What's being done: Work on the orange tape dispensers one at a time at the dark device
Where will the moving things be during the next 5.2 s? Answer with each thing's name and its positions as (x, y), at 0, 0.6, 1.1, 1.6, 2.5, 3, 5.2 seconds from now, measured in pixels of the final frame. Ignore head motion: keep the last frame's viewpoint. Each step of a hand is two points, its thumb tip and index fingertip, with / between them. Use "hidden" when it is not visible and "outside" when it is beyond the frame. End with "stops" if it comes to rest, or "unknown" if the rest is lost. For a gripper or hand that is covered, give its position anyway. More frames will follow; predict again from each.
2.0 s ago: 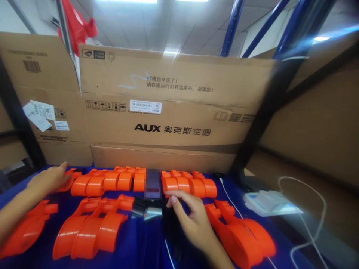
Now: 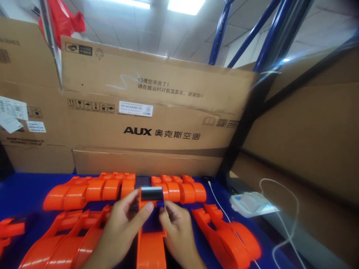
orange tape dispenser: (150, 243) (118, 216) (118, 234) (141, 249) (140, 244) (139, 249) (111, 240)
dark blue plastic cutter cover: (153, 196) (115, 168) (126, 180) (148, 205) (143, 199) (145, 206) hidden
thin metal blade: (152, 188) (138, 180) (125, 173) (148, 198) (145, 198) (144, 198) (128, 183)
left hand: (150, 201)/(150, 189) (110, 176)/(117, 183) (124, 181)/(126, 184) (149, 209)/(148, 198) (145, 199)/(146, 203) (149, 203)/(147, 206) (122, 180)/(131, 198)
right hand: (159, 203)/(157, 216) (151, 208)/(152, 201) (153, 206)/(150, 206) (158, 216)/(159, 194) (159, 216)/(153, 196) (162, 217)/(155, 203) (154, 219)/(150, 214)

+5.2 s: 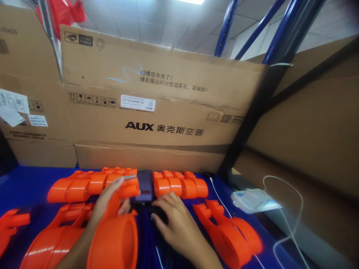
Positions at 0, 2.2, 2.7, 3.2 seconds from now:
orange tape dispenser: (114, 232) hidden hidden (129, 221)
thin metal blade: (130, 177) (153, 197) (150, 205) hidden
right hand: (156, 213)/(152, 208) (161, 195)/(159, 201) (158, 203)/(161, 215) (167, 213)/(163, 190)

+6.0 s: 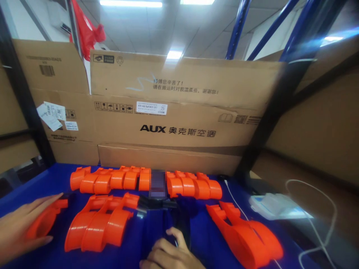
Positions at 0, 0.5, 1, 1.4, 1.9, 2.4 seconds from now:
orange tape dispenser: hidden hidden hidden (172, 198) (161, 214) (164, 219)
right hand: (151, 264)/(141, 261) (154, 261)/(145, 252) (165, 195)/(165, 171) (177, 174)/(175, 168) (169, 189)/(163, 187) (174, 192)/(177, 203)

